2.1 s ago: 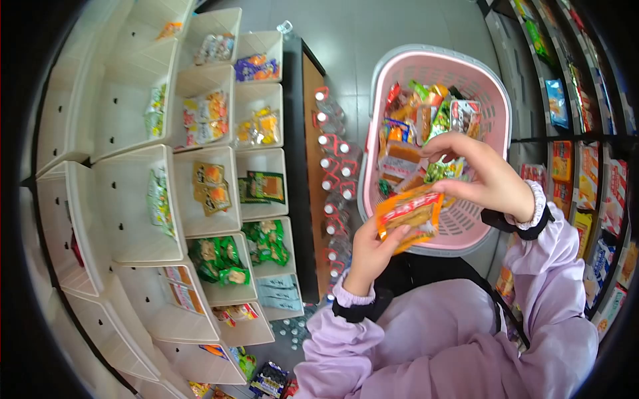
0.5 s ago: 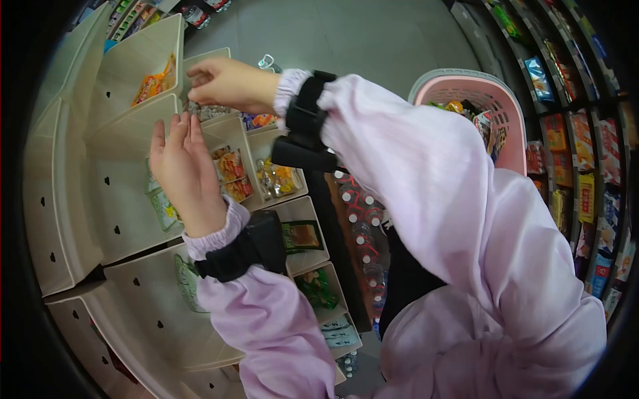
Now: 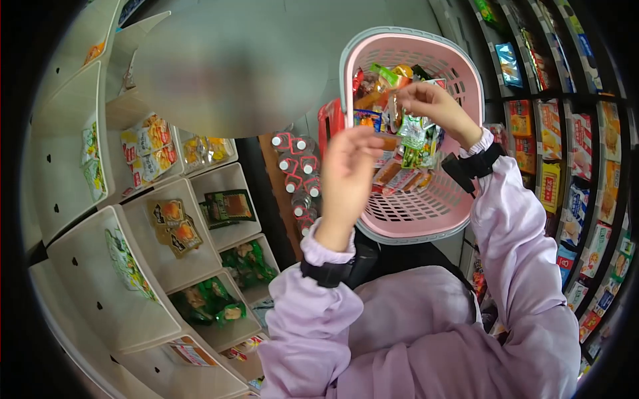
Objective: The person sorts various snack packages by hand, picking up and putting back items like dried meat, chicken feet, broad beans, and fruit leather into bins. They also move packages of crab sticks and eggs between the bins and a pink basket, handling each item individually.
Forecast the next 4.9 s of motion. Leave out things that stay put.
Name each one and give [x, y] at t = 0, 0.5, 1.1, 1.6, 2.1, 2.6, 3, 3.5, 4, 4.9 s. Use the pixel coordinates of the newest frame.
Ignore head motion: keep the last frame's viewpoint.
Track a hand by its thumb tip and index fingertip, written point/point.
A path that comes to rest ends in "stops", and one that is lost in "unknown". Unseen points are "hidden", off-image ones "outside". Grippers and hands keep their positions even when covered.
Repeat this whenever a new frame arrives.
clear packet of brown spicy sheets: [384, 146] [386, 154] [392, 203] [325, 323] outside [177, 347] [180, 342] stops
white and yellow chicken feet packet: hidden hidden hidden hidden hidden hidden hidden [363, 161] [395, 202] [269, 226]
left hand: [368, 149]/[370, 131] [395, 178]/[384, 157] [350, 242]/[346, 221] [291, 352]/[283, 332] outside [175, 355]/[175, 352] [256, 364]/[237, 354] [398, 218]/[395, 204] [396, 265]/[368, 234] [263, 245]/[258, 226]
right hand: [405, 106]/[400, 100] [403, 151]/[403, 145] [439, 183]/[439, 170] [359, 311]/[343, 302] outside/[217, 386] [253, 383]/[229, 375] [383, 205]/[372, 198] [369, 153]/[371, 156] [431, 198]/[419, 208] [319, 229]/[309, 223]

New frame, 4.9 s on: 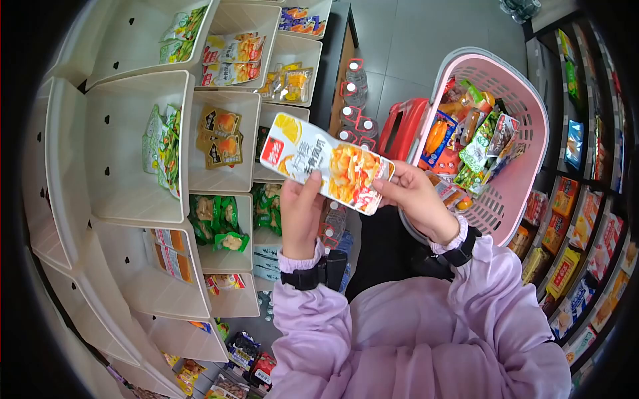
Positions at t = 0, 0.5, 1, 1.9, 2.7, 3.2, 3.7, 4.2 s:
white and yellow chicken feet packet: [326, 164] [268, 67] [237, 68] stops
green and white snack packet: [479, 142] hidden hidden [478, 141] [410, 172] [185, 173] [163, 141] [163, 141]
left hand: [315, 174]/[317, 157] [271, 76]/[267, 67] [254, 95]/[242, 85] [453, 178]/[458, 171] [411, 217]/[401, 186] [194, 205]/[185, 183] [146, 199]/[142, 184] [378, 217]/[383, 202]
right hand: [377, 182]/[368, 174] [296, 71]/[298, 70] [257, 71]/[262, 60] [476, 153]/[471, 142] [432, 157]/[428, 145] [218, 178]/[209, 146] [178, 187]/[165, 151] [463, 176]/[463, 161]

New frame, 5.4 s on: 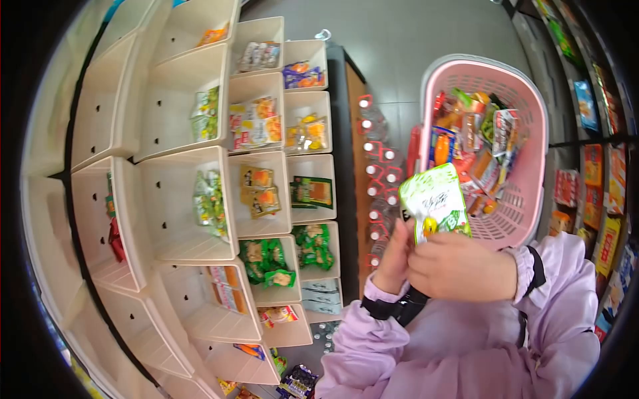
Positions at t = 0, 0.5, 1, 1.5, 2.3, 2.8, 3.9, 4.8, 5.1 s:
green and white bean packet: [435, 204] [269, 163] [202, 119] stops
white Mosaic snack packet: [504, 132] [504, 132] [504, 132] [504, 132] [506, 121] [428, 153] [304, 50] [263, 57] [268, 55]
left hand: [399, 221]/[434, 209] [238, 172]/[253, 144] [182, 148]/[178, 139] [225, 166]/[217, 147] [474, 199]/[475, 188] [405, 157]/[436, 147] [297, 67]/[301, 62] [259, 71]/[262, 67] [272, 80]/[272, 74]
right hand: [433, 279]/[429, 273] [309, 166]/[310, 136] [213, 112]/[216, 108] [269, 139]/[261, 117] [494, 135]/[498, 136] [466, 185]/[469, 176] [314, 51]/[314, 51] [271, 59]/[271, 52] [290, 70]/[289, 66]

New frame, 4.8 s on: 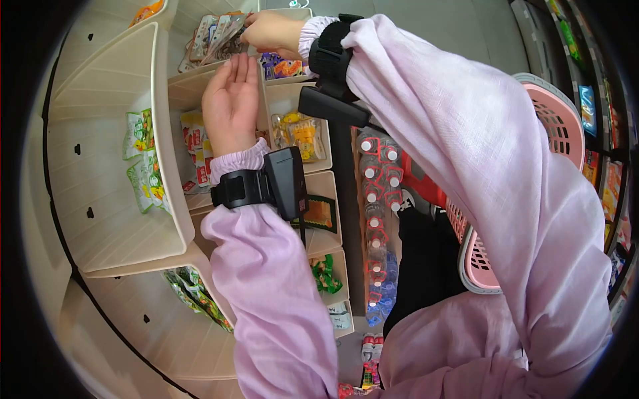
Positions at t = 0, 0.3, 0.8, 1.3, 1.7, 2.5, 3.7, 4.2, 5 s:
clear packet of brown spicy sheets: [516, 193] [516, 193] [516, 193] [508, 189] [530, 242] [384, 343] [245, 366] [239, 356] [239, 356]
left hand: [226, 66]/[229, 57] [259, 88]/[254, 72] [514, 225]/[520, 212] [519, 239]/[522, 223] [496, 269]/[499, 254] [389, 374]/[382, 359] [271, 393]/[257, 391] [371, 388]/[364, 383] [473, 322]/[476, 311]
right hand: [242, 40]/[240, 28] [284, 62]/[277, 52] [545, 176]/[539, 170] [518, 204]/[518, 202] [564, 244]/[566, 237] [438, 347]/[430, 340] [283, 395]/[282, 392] [462, 317]/[456, 312] [510, 228]/[509, 223]

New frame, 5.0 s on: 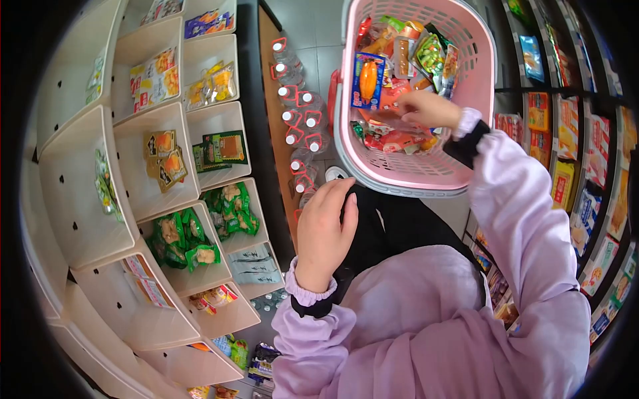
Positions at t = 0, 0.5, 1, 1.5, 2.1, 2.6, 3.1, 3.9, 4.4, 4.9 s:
clear packet of brown spicy sheets: [389, 118] [311, 162] [196, 242] [130, 290] [137, 264] stops
blue crab stick packet: [367, 81] [367, 81] [367, 81] [367, 81] [367, 81] [367, 81] [367, 81] [304, 150] [267, 251] [211, 362]
left hand: [351, 199]/[350, 181] [290, 219]/[289, 193] [202, 289]/[194, 270] [122, 317]/[122, 306] [132, 292]/[120, 289] [266, 187]/[261, 163] [352, 166]/[352, 151] [307, 222]/[291, 188] [256, 300]/[249, 289] [220, 384]/[206, 376]
right hand: [407, 118]/[406, 113] [326, 124]/[322, 122] [204, 259]/[194, 239] [146, 319]/[140, 306] [192, 298]/[182, 284] [397, 94]/[390, 79] [383, 58]/[379, 51] [346, 168]/[349, 164] [300, 282]/[287, 271] [231, 383]/[215, 375]

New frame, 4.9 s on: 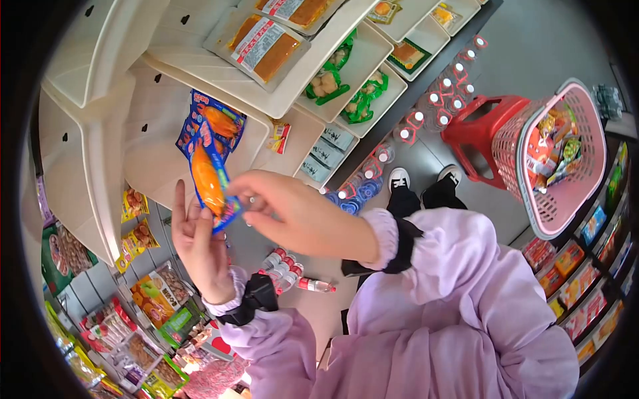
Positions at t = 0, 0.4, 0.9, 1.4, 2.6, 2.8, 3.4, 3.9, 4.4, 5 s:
blue crab stick packet: [209, 178] [198, 150] [198, 150] [198, 150] [198, 150] [198, 150] [198, 150] [198, 150] [198, 150] hidden
small red snack packet: [516, 172] [516, 172] [516, 172] [516, 172] [465, 124] [446, 149] [396, 162] [379, 156] [406, 7] hidden
left hand: [207, 211]/[190, 184] [198, 184]/[188, 168] [435, 179]/[441, 161] [554, 177]/[559, 169] [500, 122]/[499, 114] [478, 157]/[480, 143] [396, 243]/[403, 209] [360, 253]/[368, 216] [464, 50]/outside unknown
right hand: [252, 218]/[237, 185] [226, 218]/[210, 186] [523, 178]/[522, 164] [529, 156]/[528, 152] [518, 136]/[513, 121] [500, 164]/[498, 152] [430, 241]/[424, 231] [410, 254]/[401, 239] unknown

